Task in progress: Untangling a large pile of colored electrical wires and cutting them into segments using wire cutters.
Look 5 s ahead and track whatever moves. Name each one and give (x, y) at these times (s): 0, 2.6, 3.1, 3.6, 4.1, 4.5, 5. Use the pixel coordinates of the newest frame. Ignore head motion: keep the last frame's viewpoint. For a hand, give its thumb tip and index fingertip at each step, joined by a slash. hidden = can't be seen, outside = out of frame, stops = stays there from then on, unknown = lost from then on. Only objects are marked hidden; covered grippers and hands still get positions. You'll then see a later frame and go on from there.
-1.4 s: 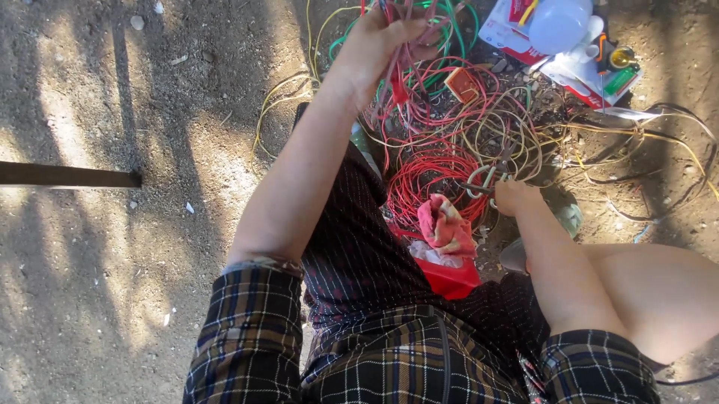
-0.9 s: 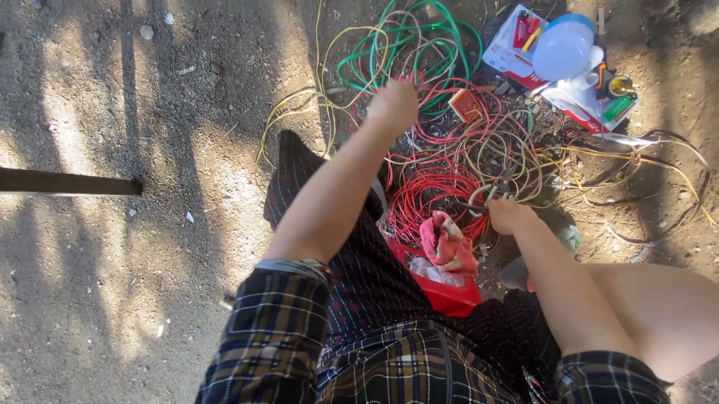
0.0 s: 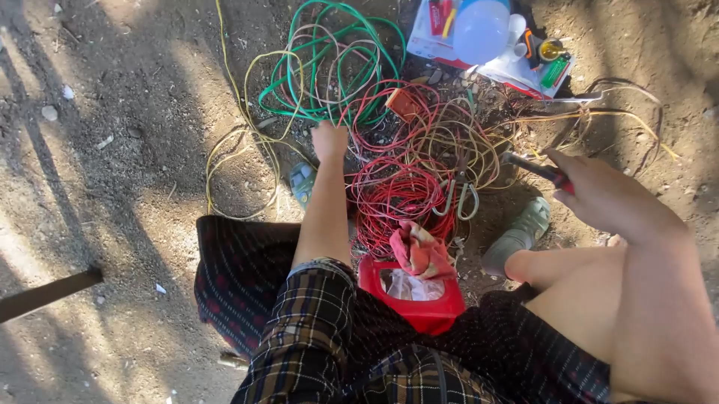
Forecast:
red-handled wire cutters: (541, 172) (590, 248) (495, 210) (477, 198) (484, 203) (525, 193) (497, 201)
green electrical cable: (331, 70) hidden hidden outside (392, 286) (349, 236) (332, 306)
right hand: (559, 191)/(549, 161) (563, 298)/(567, 233) (477, 250)/(475, 211) (468, 230)/(466, 211) (472, 233)/(473, 198) (510, 215)/(525, 168) (529, 198)/(528, 161)

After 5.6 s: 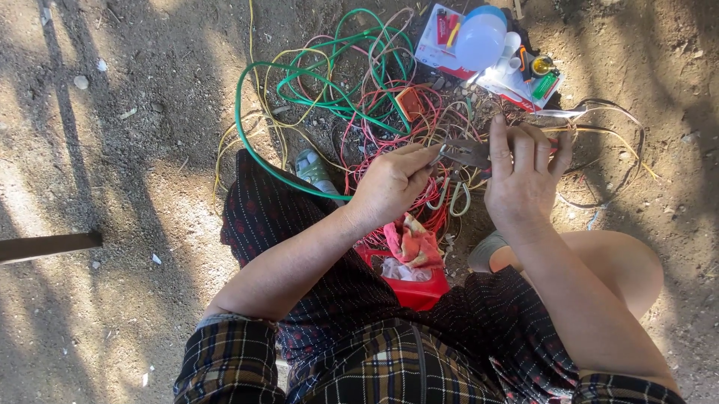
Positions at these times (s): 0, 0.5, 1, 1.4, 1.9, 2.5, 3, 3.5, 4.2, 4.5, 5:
red-handled wire cutters: (474, 154) (470, 159) (458, 179) (478, 157) (474, 158) (461, 159) (444, 172) (440, 178) (439, 180) (450, 178) (462, 167)
left hand: (428, 164)/(444, 150) (425, 167)/(441, 151) (417, 150)/(429, 131) (425, 157)/(441, 136) (429, 164)/(444, 142) (413, 170)/(429, 152) (426, 146)/(425, 154) (421, 151)/(422, 159) (420, 150)/(420, 159) (419, 170)/(424, 166) (424, 169)/(428, 161)
right hand: (511, 156)/(497, 113) (505, 161)/(486, 124) (457, 194)/(448, 157) (486, 169)/(494, 125) (498, 156)/(499, 117) (495, 158)/(472, 126) (471, 157)/(447, 135) (467, 165)/(443, 144) (450, 181)/(441, 154) (442, 190)/(443, 152) (453, 178)/(468, 134)

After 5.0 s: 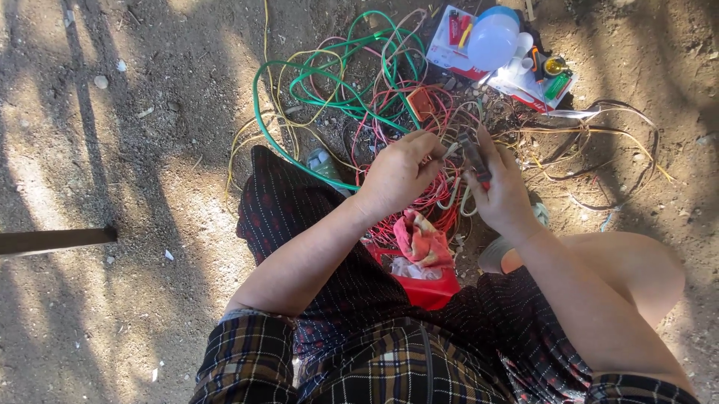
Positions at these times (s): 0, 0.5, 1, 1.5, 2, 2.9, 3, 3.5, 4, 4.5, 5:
red-handled wire cutters: (475, 160) (474, 157) (464, 161) (489, 148) (426, 195) stops
large scissors with gray loop handles: (461, 193) (461, 193) (461, 193) (461, 193) (474, 146) (504, 152) (513, 155) hidden hidden (497, 154) (485, 144)
green electrical cable: (328, 94) (326, 96) (326, 96) (336, 92) (371, 51) (352, 55) (346, 60) (316, 101) (322, 91) (324, 84) (325, 84)
left hand: (437, 162)/(442, 155) (440, 163)/(445, 155) (440, 153)/(444, 145) (417, 119)/(415, 111) (417, 112)/(412, 102) (433, 132)/(440, 120) (436, 137)/(441, 125) (429, 146)/(435, 139) (436, 150)/(438, 146) (431, 149)/(439, 145) (430, 151)/(436, 149)
right hand: (466, 172)/(481, 128) (476, 159)/(485, 123) (450, 183)/(454, 162) (478, 171)/(483, 153) (447, 185)/(452, 175) (482, 199)/(519, 175) (485, 189)/(525, 167) (489, 196)/(517, 134) (494, 182)/(512, 124) (491, 180)/(497, 131) (484, 179)/(499, 136)

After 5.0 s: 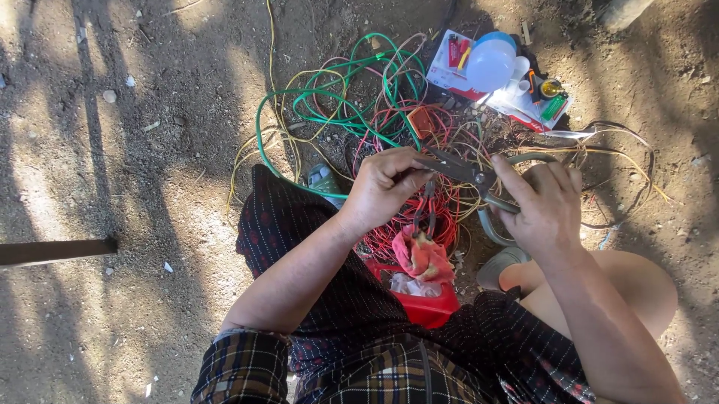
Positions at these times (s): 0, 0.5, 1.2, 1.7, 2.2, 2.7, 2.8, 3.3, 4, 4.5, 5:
large scissors with gray loop handles: (485, 182) (535, 180) (575, 189) (545, 218) (513, 232) (477, 231) (474, 231) (481, 230) (495, 230) stops
green electrical cable: (331, 107) (333, 110) (349, 111) (343, 114) (342, 120) stops
left hand: (432, 171)/(437, 170) (433, 171)/(442, 163) (463, 203)/(465, 197) (458, 186)/(460, 179) (430, 154)/(439, 157) (417, 144)/(428, 154) (417, 148)/(429, 155) (432, 159)/(433, 168) (437, 170)/(434, 177) stops
right hand: (484, 198)/(498, 157) (502, 216)/(511, 152) (485, 193)/(500, 158) (480, 195)/(498, 165) (486, 239)/(493, 190) (460, 237)/(457, 200) (460, 237)/(458, 200) (454, 237)/(465, 194) (471, 232)/(478, 186) stops

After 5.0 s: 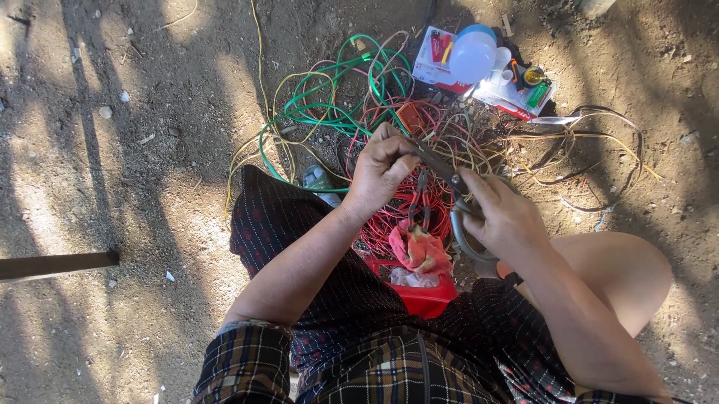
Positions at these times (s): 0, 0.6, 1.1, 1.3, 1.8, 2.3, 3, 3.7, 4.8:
large scissors with gray loop handles: (457, 182) (461, 181) (512, 161) (509, 167) (501, 169) (476, 165) (505, 139) (511, 150) (474, 177)
left hand: (417, 157)/(416, 162) (424, 158)/(423, 161) (411, 152)/(416, 157) (419, 156)/(420, 144) (441, 164)/(443, 164) (446, 185)/(446, 170) (439, 183)/(444, 177) (435, 167)/(445, 161) (431, 166)/(434, 157)
right hand: (461, 212)/(463, 167) (454, 194)/(468, 172) (479, 192)/(489, 154) (469, 202)/(485, 154) (455, 185)/(482, 150) (457, 176)/(466, 142) (466, 164)/(479, 129) (476, 169)/(490, 133) (475, 195)/(477, 158)

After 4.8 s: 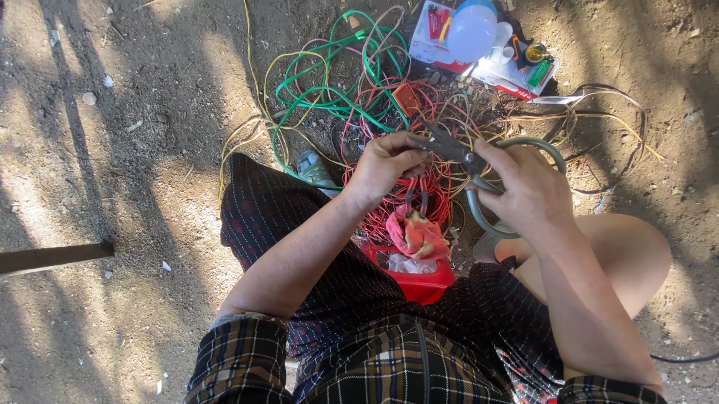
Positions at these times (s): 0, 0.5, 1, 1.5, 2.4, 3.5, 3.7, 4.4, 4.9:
large scissors with gray loop handles: (473, 163) (483, 166) (482, 173) (514, 166) (532, 144) (510, 141) (512, 148) (470, 122) (454, 66)
green electrical cable: (328, 92) (332, 93) (332, 92) (333, 95) (343, 93) (343, 87) (342, 89) (355, 81) (365, 38)
left hand: (428, 152)/(431, 142) (427, 157)/(434, 148) (425, 159)/(429, 150) (422, 154)/(426, 143) (444, 174)/(450, 176) (451, 178)/(459, 178) (452, 185)/(460, 180) (306, 78)/(313, 74) (326, 72)/(328, 59)
right hand: (474, 182)/(477, 142) (475, 188)/(479, 153) (471, 190)/(472, 156) (484, 185)/(491, 135) (476, 169)/(484, 135) (467, 169)/(477, 127) (463, 173)/(468, 139) (475, 175)/(483, 157) (440, 165)/(450, 162)

